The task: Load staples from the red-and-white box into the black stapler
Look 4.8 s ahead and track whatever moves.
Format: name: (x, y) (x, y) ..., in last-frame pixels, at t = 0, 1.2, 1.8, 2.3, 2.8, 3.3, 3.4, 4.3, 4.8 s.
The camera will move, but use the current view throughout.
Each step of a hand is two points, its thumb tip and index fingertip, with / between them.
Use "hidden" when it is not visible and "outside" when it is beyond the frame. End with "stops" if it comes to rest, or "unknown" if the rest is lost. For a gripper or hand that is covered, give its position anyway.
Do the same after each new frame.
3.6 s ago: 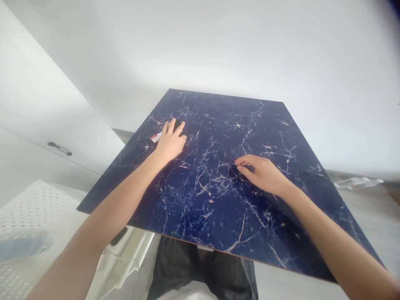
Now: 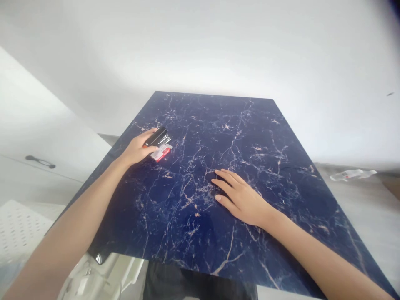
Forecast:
black stapler with orange button: (157, 137) (202, 171) (203, 171) (202, 171) (205, 172) (204, 172) (204, 172) (205, 173) (211, 165)
red-and-white staple box: (161, 152) (195, 186) (195, 188) stops
silver strip of staples: (169, 146) (213, 185) (214, 189) (214, 189) (232, 171) (226, 178) (227, 178) (225, 177) hidden
left hand: (158, 147)/(159, 130) (197, 176)/(206, 166) (192, 177)/(196, 168) (178, 163)/(184, 156) (190, 174)/(199, 165) (191, 175)/(199, 165) (190, 175)/(199, 165) (190, 175)/(199, 165) (202, 177)/(208, 162)
right hand: (218, 197)/(210, 181) (218, 182)/(213, 174) (221, 177)/(216, 164) (230, 181)/(230, 179) (237, 174)/(231, 175) (234, 180)/(231, 182) (237, 178)/(238, 181) (221, 194)/(228, 196) (220, 186)/(223, 183)

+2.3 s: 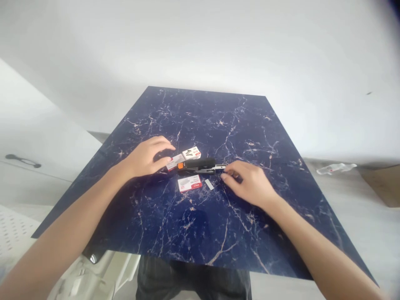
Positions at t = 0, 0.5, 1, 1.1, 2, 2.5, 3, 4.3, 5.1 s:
black stapler with orange button: (197, 166) (200, 167) (199, 167) (199, 167) (199, 168) (206, 160) (212, 164) (212, 166) (213, 167)
red-and-white staple box: (189, 182) (189, 182) (189, 182) (189, 182) (189, 182) (192, 184) (189, 181) (202, 175) (202, 180)
small white box with product picture: (192, 153) (192, 153) (192, 153) (192, 153) (192, 153) (193, 151) (197, 147) stops
silver strip of staples: (209, 184) (226, 166) (220, 172) (222, 172) (219, 172) hidden hidden hidden hidden
left hand: (172, 159)/(179, 152) (185, 170)/(194, 161) (186, 170)/(194, 160) (185, 171)/(194, 160) (185, 171)/(194, 161) (197, 173)/(202, 157) (181, 183)/(187, 178) (195, 183)/(202, 172) (204, 186)/(208, 175)
right hand: (224, 175)/(224, 173) (231, 169)/(225, 170) (228, 174)/(225, 177) (231, 172)/(232, 175) (216, 188)/(222, 190) (214, 181)/(218, 177) (213, 184)/(215, 170) (215, 187)/(212, 164) (214, 187)/(214, 166)

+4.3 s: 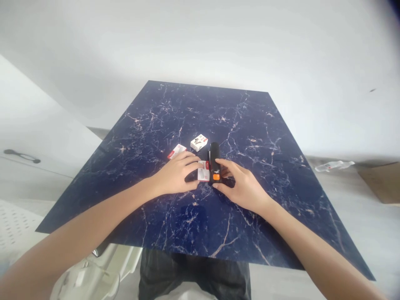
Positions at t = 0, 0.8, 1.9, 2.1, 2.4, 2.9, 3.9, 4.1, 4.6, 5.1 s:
black stapler with orange button: (215, 162) (216, 163) (216, 162) (216, 162) (216, 162) (216, 162) (217, 162) (217, 162) (256, 146) (306, 140)
red-and-white staple box: (204, 171) (204, 176) (203, 180) hidden hidden hidden hidden hidden (239, 160) (283, 153)
red-and-white staple box: (177, 152) (177, 152) (202, 172) (202, 171) (203, 170) (204, 170) (203, 170) (204, 170) (241, 153) (286, 146)
small white box with product picture: (199, 142) (199, 142) (199, 142) (199, 142) (199, 142) (199, 142) (204, 151) (204, 151) (241, 139) (285, 136)
left hand: (197, 179)/(204, 168) (207, 182)/(210, 171) (200, 186)/(210, 163) (200, 184)/(208, 159) (202, 183)/(209, 158) (204, 172)/(208, 153) (198, 187)/(207, 156) (199, 184)/(208, 157) (239, 167)/(246, 132) (284, 160)/(288, 129)
right hand: (217, 182)/(214, 160) (216, 183)/(216, 161) (218, 183)/(216, 161) (218, 183)/(216, 161) (218, 182)/(216, 162) (217, 183)/(216, 161) (217, 183)/(216, 161) (214, 181)/(216, 162) (251, 160)/(255, 143) (299, 154)/(304, 137)

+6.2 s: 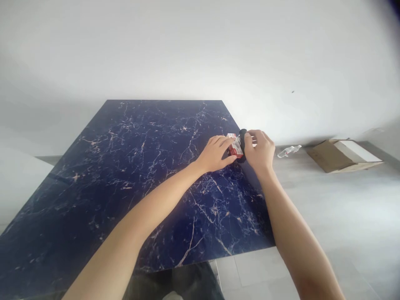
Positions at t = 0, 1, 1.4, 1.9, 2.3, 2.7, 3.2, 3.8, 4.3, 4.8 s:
black stapler with orange button: (243, 143) (240, 144) (240, 144) (240, 144) (240, 144) (240, 144) (240, 144) (230, 142) (149, 150) (102, 164)
red-and-white staple box: (236, 153) (231, 155) (231, 155) (231, 155) (231, 155) (231, 155) (225, 155) (219, 155) (141, 170) (90, 183)
red-and-white staple box: (236, 148) (228, 151) (228, 151) (228, 151) (228, 151) (228, 151) (228, 151) (218, 150) (136, 164) (86, 175)
small white box with product picture: (233, 138) (227, 140) (227, 140) (227, 140) (227, 140) (227, 140) (227, 140) (217, 140) (137, 150) (92, 158)
left hand: (237, 157)/(237, 139) (178, 187)/(179, 168) (178, 189)/(183, 175) (178, 188)/(183, 177) (178, 188)/(183, 176) (178, 188)/(183, 177) (178, 188)/(182, 177) (155, 177)/(163, 169) (108, 157)/(115, 151) (97, 167)/(100, 149)
right hand: (247, 135)/(244, 134) (183, 199)/(178, 168) (183, 199)/(177, 175) (184, 196)/(177, 177) (185, 195)/(178, 176) (185, 195)/(178, 176) (222, 148)/(231, 133) (228, 147)/(232, 151) (147, 156)/(158, 155) (122, 142)/(130, 146)

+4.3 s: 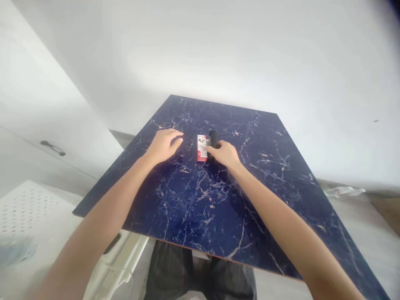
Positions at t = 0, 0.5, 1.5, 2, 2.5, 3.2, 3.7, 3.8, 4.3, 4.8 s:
black stapler with orange button: (213, 142) (176, 144) (178, 141) (177, 143) (175, 142) (177, 138) stops
red-and-white staple box: (202, 158) (164, 156) hidden hidden hidden hidden hidden hidden (160, 145) (160, 145)
red-and-white staple box: (202, 152) (164, 149) hidden hidden hidden hidden (159, 138) (160, 127) (188, 150) (188, 150)
small white box with product picture: (202, 140) (169, 137) (172, 135) stops
left hand: (182, 139)/(184, 136) (169, 145)/(171, 132) (177, 149)/(180, 143) (171, 148)/(173, 146) (174, 148)/(169, 148) (178, 143)/(177, 135) (163, 142)/(165, 133) (168, 133)/(166, 123) (208, 168)/(213, 161) (230, 185)/(233, 172)
right hand: (205, 147)/(213, 149) (188, 130)/(190, 135) (198, 136)/(195, 134) (198, 144)/(190, 143) (200, 133)/(201, 134) (194, 143)/(193, 133) (226, 172)/(222, 166) (224, 172)/(221, 167) (224, 177)/(217, 170) (220, 195)/(224, 161)

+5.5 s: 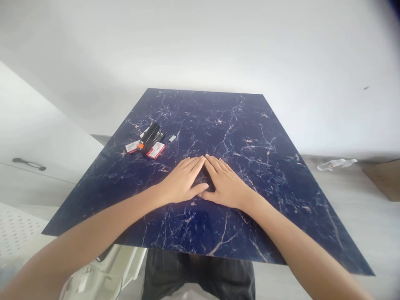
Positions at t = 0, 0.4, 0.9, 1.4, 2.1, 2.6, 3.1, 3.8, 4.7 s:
black stapler with orange button: (150, 137) (150, 137) (150, 137) (150, 137) (150, 137) (150, 137) (150, 137) (164, 141) (191, 179)
red-and-white staple box: (156, 150) (156, 150) (156, 150) (156, 150) (156, 150) (156, 150) (156, 150) (167, 158) (188, 197)
silver strip of staples: (172, 138) (172, 138) (172, 138) (172, 138) (172, 138) (172, 138) (172, 138) (181, 141) hidden
left hand: (207, 184)/(209, 159) (204, 187)/(207, 167) (204, 187)/(207, 166) (205, 187)/(206, 166) (204, 187)/(207, 167) (204, 187)/(207, 167) (144, 123)/(147, 115) (167, 146)/(169, 132) (190, 150)/(193, 149)
right hand: (201, 192)/(201, 158) (201, 191)/(203, 165) (202, 189)/(205, 164) (202, 188)/(204, 164) (202, 188)/(203, 164) (202, 188)/(204, 164) (203, 189)/(203, 165) (202, 188)/(202, 166) (220, 170)/(208, 156)

